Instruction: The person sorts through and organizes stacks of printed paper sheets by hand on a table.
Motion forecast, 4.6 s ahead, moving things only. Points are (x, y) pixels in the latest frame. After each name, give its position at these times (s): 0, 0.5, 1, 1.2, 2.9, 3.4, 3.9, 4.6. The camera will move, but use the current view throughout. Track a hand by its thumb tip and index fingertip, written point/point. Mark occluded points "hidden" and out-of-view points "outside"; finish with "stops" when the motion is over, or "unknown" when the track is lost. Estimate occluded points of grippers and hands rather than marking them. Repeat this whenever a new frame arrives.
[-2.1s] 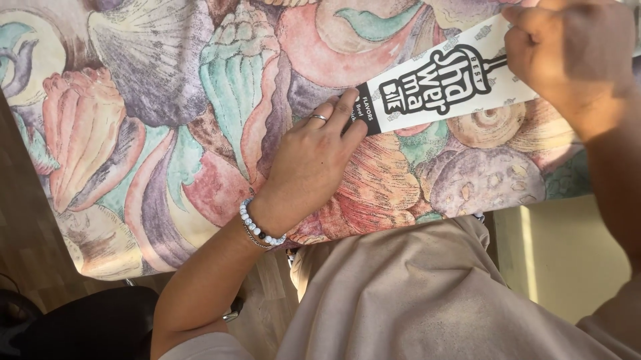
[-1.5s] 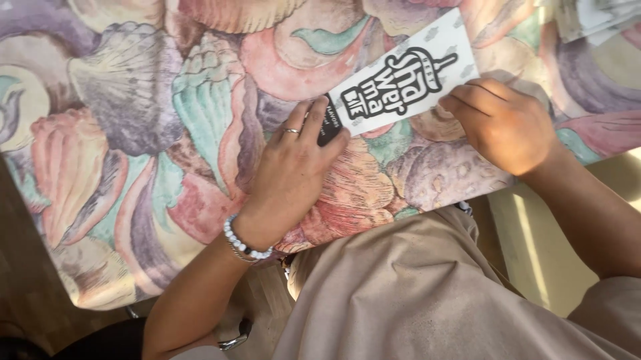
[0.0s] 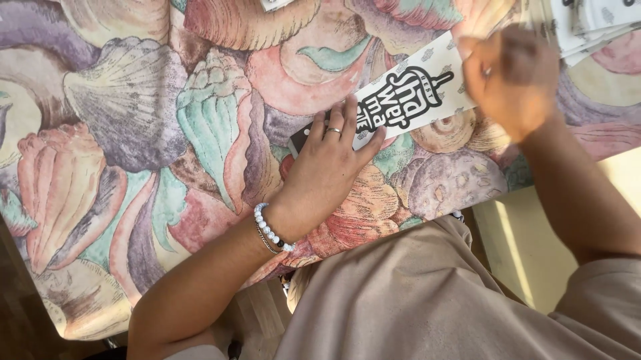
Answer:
folded printed shawarma wrapper: (393, 102) (388, 104) (395, 101) (392, 107) outside outside stops
left hand: (354, 156)/(381, 126) (317, 161)/(336, 131) (317, 157)/(331, 139) (318, 157)/(331, 139) outside (284, 1)/outside outside outside
right hand: (490, 44)/(476, 44) (462, 109)/(455, 116) (363, 122)/(335, 116) (387, 92)/(362, 82) outside outside outside outside

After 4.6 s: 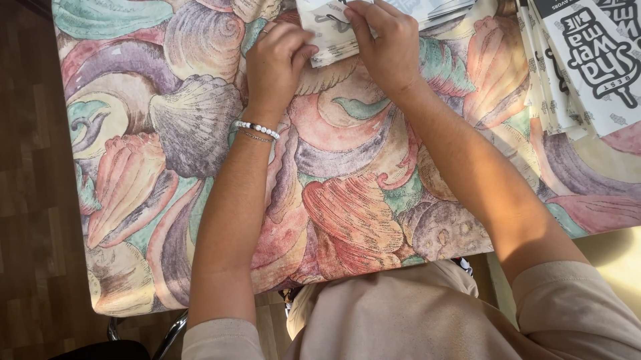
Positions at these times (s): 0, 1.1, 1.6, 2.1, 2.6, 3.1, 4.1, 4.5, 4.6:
printed shawarma wrapper sheet: (376, 8) outside outside (309, 55) (336, 79) (358, 94) (355, 84) (355, 99) (354, 94)
small round white paperweight: hidden (363, 17) (345, 2) hidden hidden hidden hidden hidden hidden
left hand: (321, 46)/(311, 29) (320, 35)/(326, 32) (253, 2)/(255, 23) (232, 128)/(267, 118) (264, 107)/(223, 74) (274, 119)/(267, 99) (264, 122)/(269, 117) (263, 122)/(270, 116) (267, 120)/(271, 106)
right hand: (348, 10)/(350, 5) (354, 19)/(355, 2) (338, 8)/(358, 6) outside (399, 62)/(400, 45) (430, 103)/(457, 24) (429, 83)/(469, 24) (429, 79)/(467, 26) (423, 84)/(461, 25)

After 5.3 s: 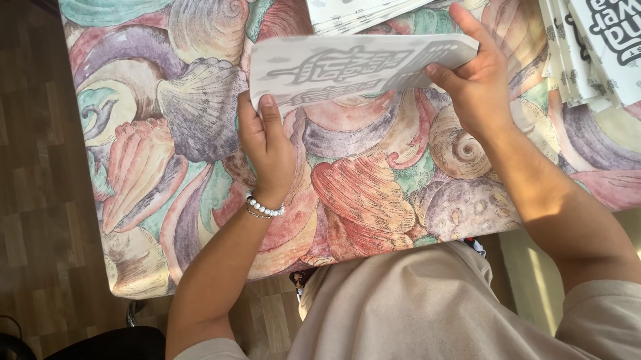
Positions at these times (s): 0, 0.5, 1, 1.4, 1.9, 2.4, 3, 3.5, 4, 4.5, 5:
printed shawarma wrapper sheet: (361, 68) (356, 62) (358, 120) (370, 148) (369, 151) (370, 153) (370, 151) (370, 152) stops
left hand: (266, 99)/(271, 85) (270, 98)/(274, 81) (291, 156)/(300, 140) (297, 103)/(297, 84) (302, 110)/(307, 101) (300, 106)/(311, 105) (292, 112)/(296, 111) (292, 116)/(301, 112) (296, 122)/(299, 119) (294, 123)/(292, 127) (270, 125)/(264, 131)
right hand: (424, 67)/(456, 8) (417, 30)/(429, 6) (414, 57)/(408, 66) (363, 83)/(358, 84) (367, 89)/(360, 92) (365, 91)/(358, 90) (386, 86)/(362, 92) (392, 88)/(344, 94) (381, 96)/(335, 102) (375, 98)/(323, 106) (376, 102)/(317, 107)

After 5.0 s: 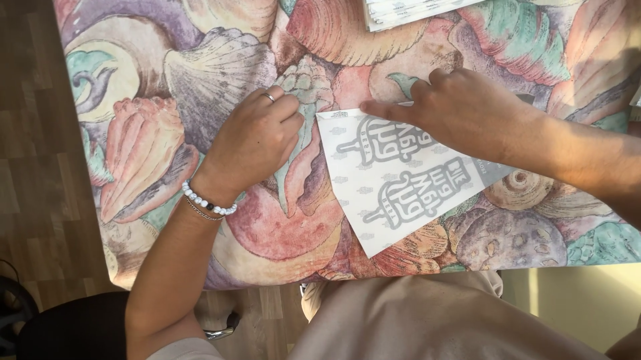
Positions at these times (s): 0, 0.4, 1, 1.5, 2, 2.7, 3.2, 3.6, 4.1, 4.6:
printed shawarma wrapper sheet: (413, 168) (416, 172) (425, 168) (425, 164) (424, 165) (429, 160) (423, 161) (429, 161) (422, 156) (511, 138)
left hand: (306, 121)/(297, 127) (357, 136)/(374, 103) (349, 126)/(377, 104) (370, 136)/(386, 104) (375, 130)/(406, 100) (378, 129)/(408, 99) (367, 126)/(385, 101) (382, 128)/(405, 105) (433, 124)/(414, 91) (480, 115)/(481, 91)
right hand: (434, 105)/(362, 103) (434, 105)/(371, 101) (467, 94)/(406, 93) (487, 95)/(451, 93) (492, 99)/(444, 94) (560, 84)/(558, 97) (501, 102)/(475, 99) (428, 118)/(425, 117) (518, 95)/(502, 105) (617, 117)/outside

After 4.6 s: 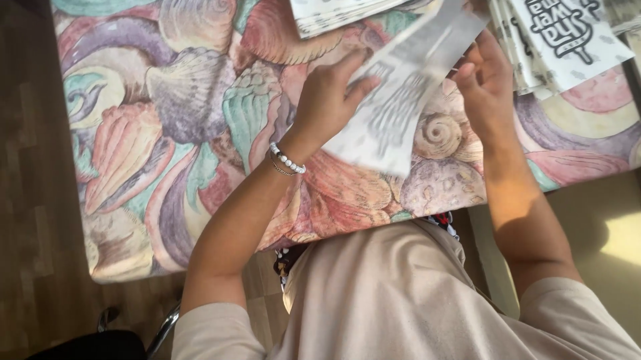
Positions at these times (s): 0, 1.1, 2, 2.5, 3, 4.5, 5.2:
printed shawarma wrapper sheet: (401, 95) (378, 108) (393, 106) (397, 116) (393, 117) (396, 120) (397, 121)
left hand: (374, 81)/(371, 65) (315, 97)/(307, 68) (327, 146)/(335, 142) (328, 160)/(336, 154) (328, 161)/(336, 154) (321, 157)/(332, 155) (324, 159)/(339, 151)
right hand: (456, 66)/(464, 26) (383, 71)/(377, 55) (375, 174)/(359, 166) (372, 171)/(359, 165) (359, 150)/(354, 150) (427, 136)/(421, 137) (412, 148)/(409, 143)

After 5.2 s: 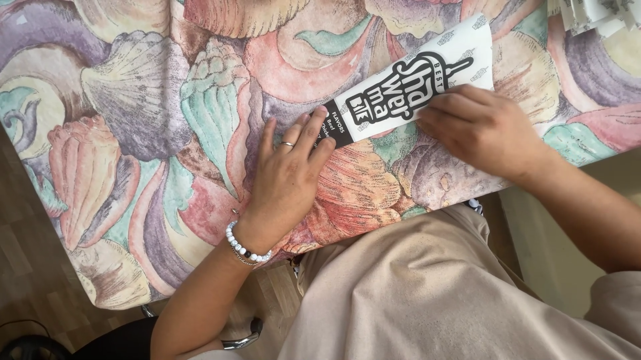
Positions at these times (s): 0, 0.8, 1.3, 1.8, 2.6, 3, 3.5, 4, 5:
left hand: (314, 157)/(331, 143) (321, 151)/(332, 140) (308, 158)/(356, 128) (308, 152)/(355, 126) (321, 152)/(355, 130) (323, 153)/(371, 127) (327, 141)/(358, 139) (329, 136)/(357, 126) (341, 138)/(390, 115)
right hand: (425, 126)/(420, 120) (436, 113)/(435, 110) (410, 126)/(407, 123) (454, 107)/(449, 105) (450, 29)/(424, 48) (429, 116)/(427, 114) (454, 113)/(451, 108) (453, 114)/(452, 110) (493, 20)/(467, 30)

